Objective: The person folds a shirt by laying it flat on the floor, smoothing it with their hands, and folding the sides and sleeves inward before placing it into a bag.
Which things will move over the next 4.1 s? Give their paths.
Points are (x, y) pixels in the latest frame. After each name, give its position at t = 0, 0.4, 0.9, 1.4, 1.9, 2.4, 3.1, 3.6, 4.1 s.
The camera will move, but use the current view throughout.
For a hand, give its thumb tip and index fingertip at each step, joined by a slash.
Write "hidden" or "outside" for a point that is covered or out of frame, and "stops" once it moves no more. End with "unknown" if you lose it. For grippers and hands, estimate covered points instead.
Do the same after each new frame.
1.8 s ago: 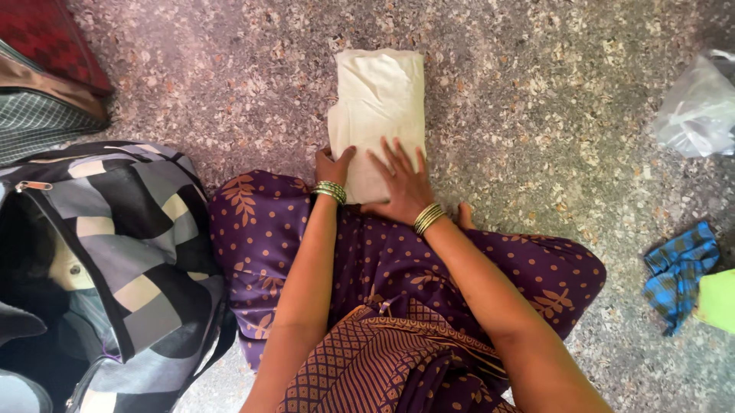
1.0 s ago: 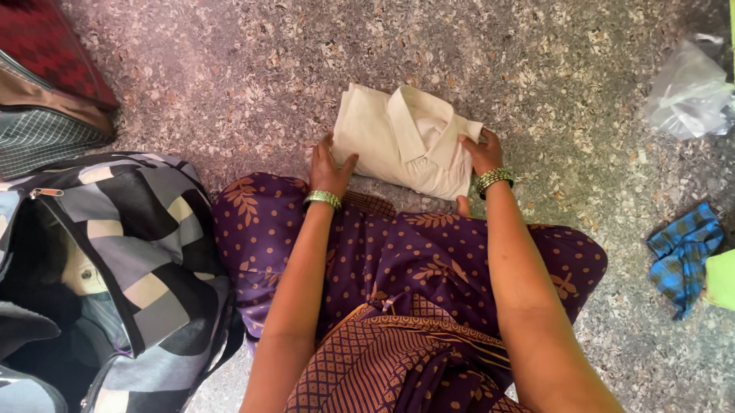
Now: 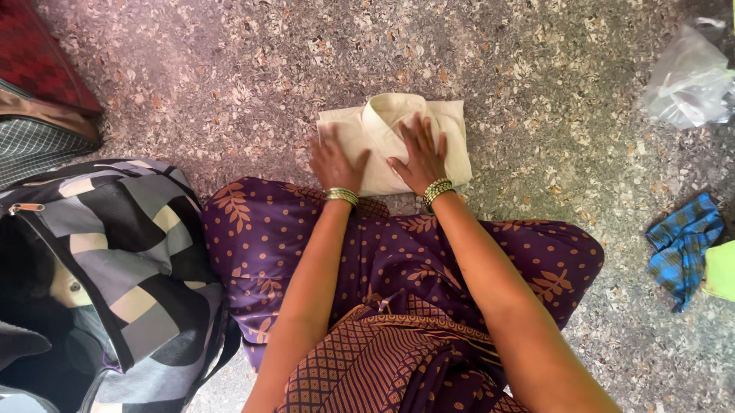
folded cream shirt: (393, 145) (396, 144) (407, 155) (402, 159) (404, 148) (390, 150) outside (27, 412) hidden
black and grey checkered duffel bag: (103, 287) (103, 287) (103, 287) (103, 287) (103, 287) (103, 287) (115, 316) (71, 337) (122, 287)
left hand: (372, 151)/(329, 124) (352, 154)/(319, 148) (371, 177)/(371, 178) (380, 185)/(364, 170) (401, 204)/(397, 189) (338, 253)/(333, 226) (0, 348)/outside outside (57, 313)/(6, 299)
right hand: (386, 160)/(398, 125) (408, 183)/(419, 175) (418, 167)/(442, 156) (411, 175)/(438, 157) (402, 177)/(420, 155) (384, 176)/(390, 154) outside (90, 400)/(31, 382) (88, 388)/(82, 380)

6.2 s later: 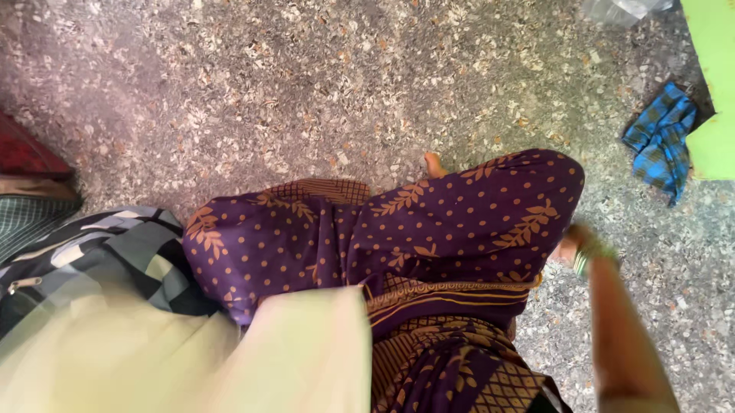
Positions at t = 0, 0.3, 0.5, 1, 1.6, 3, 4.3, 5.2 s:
loose cream long-sleeved shirt: (218, 361) (446, 354) (560, 351) (457, 172) (289, 172) (291, 167) (288, 165) (297, 158)
left hand: (231, 381)/(201, 353) (244, 388)/(215, 354) (265, 353)/(237, 316) (415, 176)/(400, 112) (224, 156)/(211, 155) (317, 216)/(305, 215) (309, 209)/(298, 204) (305, 205)/(299, 203)
right hand: (589, 183)/(589, 179) (602, 243)/(601, 239) (606, 263)/(604, 254) (436, 194)/(415, 164) (341, 101)/(341, 87) (325, 207)/(327, 201) (327, 207)/(319, 203) (327, 214)/(313, 204)

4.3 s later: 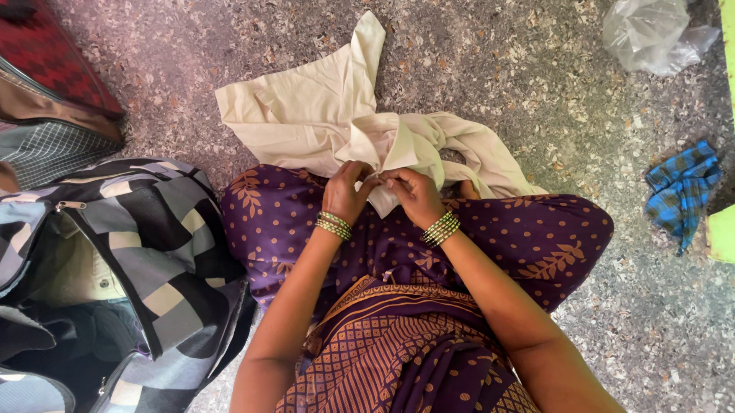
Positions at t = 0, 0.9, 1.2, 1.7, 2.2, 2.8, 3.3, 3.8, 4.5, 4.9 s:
loose cream long-sleeved shirt: (370, 133) (375, 132) (373, 133) (372, 135) (374, 134) (372, 135) (373, 133) (394, 120) (384, 139) (385, 140)
left hand: (377, 180)/(367, 172) (367, 178)/(362, 174) (370, 174)/(364, 167) (376, 181)/(366, 173) (378, 173)/(370, 170) (381, 180)/(373, 175) (373, 176)/(365, 171) (413, 151)/(406, 136) (386, 185)/(384, 184) (390, 194)/(388, 192)
right hand: (391, 184)/(385, 179) (385, 192)/(374, 180) (384, 193)/(373, 177) (388, 193)/(378, 182) (391, 187)/(390, 179) (387, 187)/(390, 169) (385, 186)/(390, 179) (498, 69)/(513, 63) (403, 188)/(404, 180) (404, 193)/(403, 189)

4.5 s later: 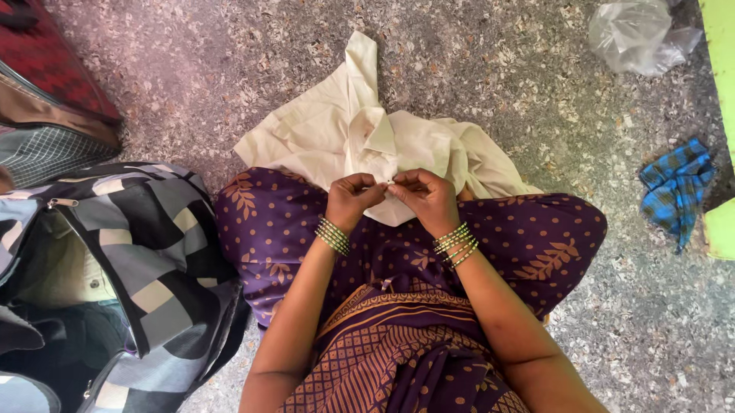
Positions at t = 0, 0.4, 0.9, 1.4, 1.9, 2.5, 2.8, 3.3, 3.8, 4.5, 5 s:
left hand: (379, 187)/(378, 186) (383, 195)/(382, 194) (375, 191)/(375, 186) (355, 173)/(349, 166) (384, 178)/(379, 167) (382, 195)/(380, 193) (379, 194)/(382, 192) (380, 200)/(381, 200) (384, 199)/(376, 196) (382, 193)/(377, 188) (386, 193)/(377, 186)
right hand: (396, 190)/(397, 182) (397, 195)/(396, 191) (396, 202)/(386, 190) (394, 188)/(397, 177) (412, 171)/(412, 156) (385, 193)/(387, 187) (389, 201)/(391, 195) (390, 203)/(390, 202) (395, 199)/(398, 193) stops

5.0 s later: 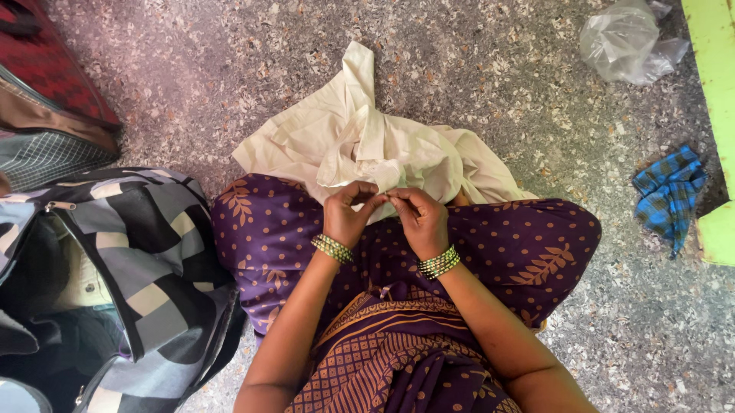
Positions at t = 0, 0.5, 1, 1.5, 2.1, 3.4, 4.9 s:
loose cream long-sleeved shirt: (372, 147) (374, 152) (396, 159) (397, 119) (389, 121) (391, 122) (391, 136)
left hand: (383, 197)/(374, 190) (327, 158)/(321, 154) (380, 179)/(366, 171) (374, 134)/(363, 117) (380, 178)/(373, 173) (366, 157)/(359, 151) (376, 186)/(375, 187)
right hand: (394, 199)/(393, 192) (383, 204)/(402, 178) (475, 81)/(468, 84) (402, 163)/(401, 158) (396, 187)/(395, 173) (408, 162)/(405, 157) (465, 136)/(467, 129)

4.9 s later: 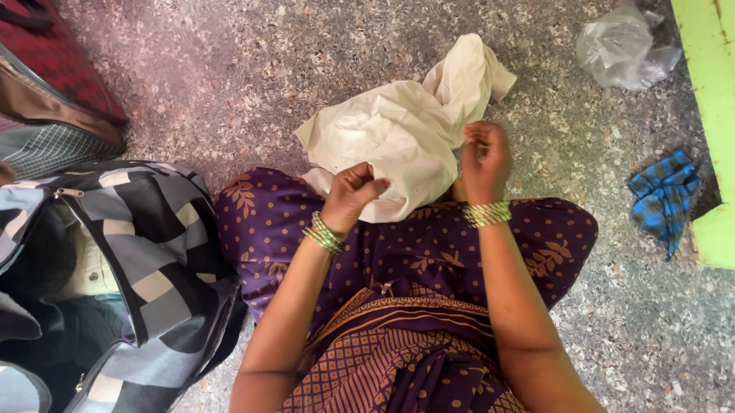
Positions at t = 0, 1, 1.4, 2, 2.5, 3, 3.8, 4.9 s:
left hand: (381, 184)/(380, 186) (393, 201)/(384, 194) (397, 199)/(391, 197) (374, 194)/(367, 189) (373, 157)/(357, 141) (407, 175)/(395, 168) (394, 193)/(389, 186) (388, 202)/(386, 196)
right hand: (469, 137)/(472, 130) (405, 200)/(408, 194) (409, 198)/(412, 194) (393, 208)/(390, 192) (435, 140)/(426, 134) (412, 143)/(417, 144) (403, 191)/(407, 188) (400, 199)/(404, 193)

